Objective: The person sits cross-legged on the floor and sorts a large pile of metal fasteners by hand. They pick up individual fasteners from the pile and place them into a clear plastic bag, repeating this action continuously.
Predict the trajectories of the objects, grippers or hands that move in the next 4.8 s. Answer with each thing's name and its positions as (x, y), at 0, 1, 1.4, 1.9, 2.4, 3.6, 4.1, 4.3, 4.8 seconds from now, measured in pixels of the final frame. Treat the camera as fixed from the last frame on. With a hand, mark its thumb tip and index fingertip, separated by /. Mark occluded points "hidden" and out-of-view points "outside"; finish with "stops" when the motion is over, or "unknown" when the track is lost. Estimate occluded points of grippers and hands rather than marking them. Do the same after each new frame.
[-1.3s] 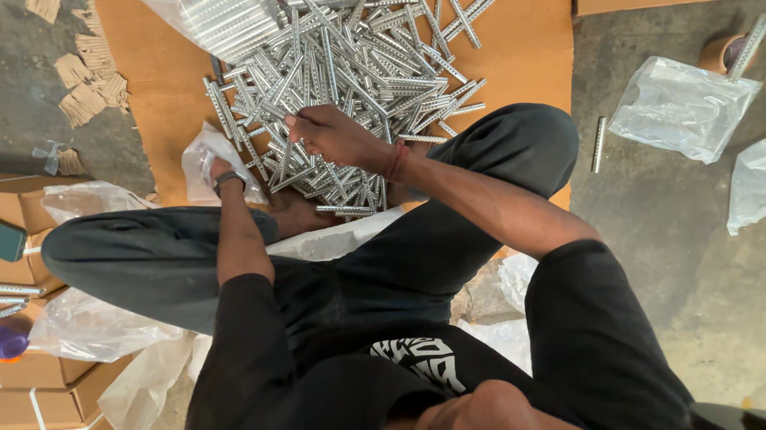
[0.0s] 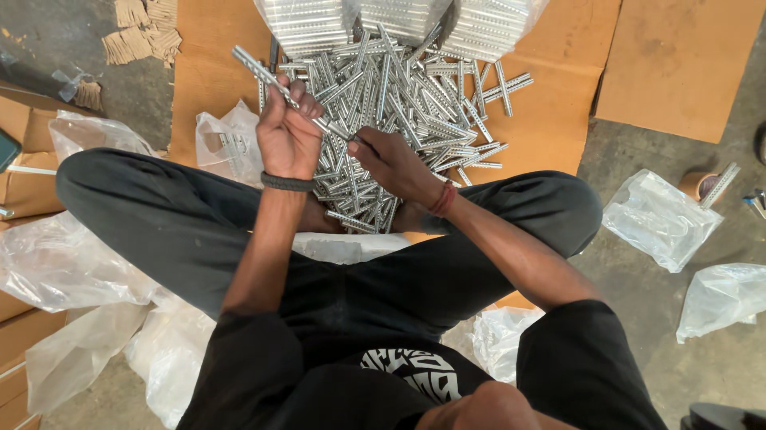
slim metal hand tool: (356, 140) (366, 159) (369, 142) (373, 143) (373, 145) (353, 173) (331, 127) (304, 106) (324, 90)
ribbed silver metal fastener: hidden hidden hidden hidden (206, 106) (274, 65) hidden hidden hidden
left hand: (268, 89)/(283, 84) (347, 97)/(346, 106) (244, 137)/(249, 135) (265, 132)/(250, 130) (190, 121)/(200, 130) (316, 93)/(318, 91) (300, 88)/(292, 86) (201, 78)/(195, 77) (225, 88)/(215, 76)
right hand: (352, 147)/(367, 157) (369, 149)/(365, 177) (373, 126)/(366, 154) (371, 125)/(364, 150) (373, 126)/(365, 153) (356, 159)/(357, 182) (326, 109)/(333, 131) (299, 87)/(300, 113) (324, 81)/(324, 104)

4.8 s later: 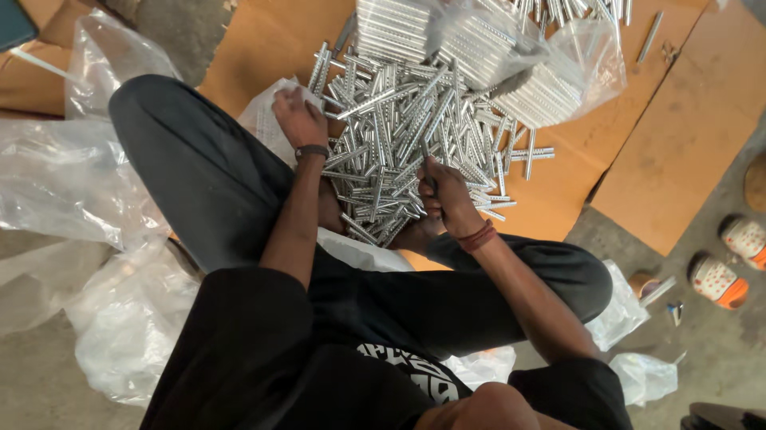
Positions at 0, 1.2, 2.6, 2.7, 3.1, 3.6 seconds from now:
slim metal hand tool: (429, 167) (459, 169) (457, 259) (454, 254) (474, 230) (456, 224)
ribbed silver metal fastener: hidden hidden (379, 185) (395, 180) (413, 169) (435, 167)
left hand: (309, 105)/(305, 91) (317, 115)/(307, 103) (356, 148)/(373, 157) (369, 144)/(388, 152) (379, 136)/(398, 142) (414, 126)/(431, 144)
right hand: (431, 160)/(423, 178) (464, 171)/(454, 188) (461, 262)/(458, 265) (455, 260)/(455, 268) (470, 234)/(474, 242) (462, 213)/(452, 232)

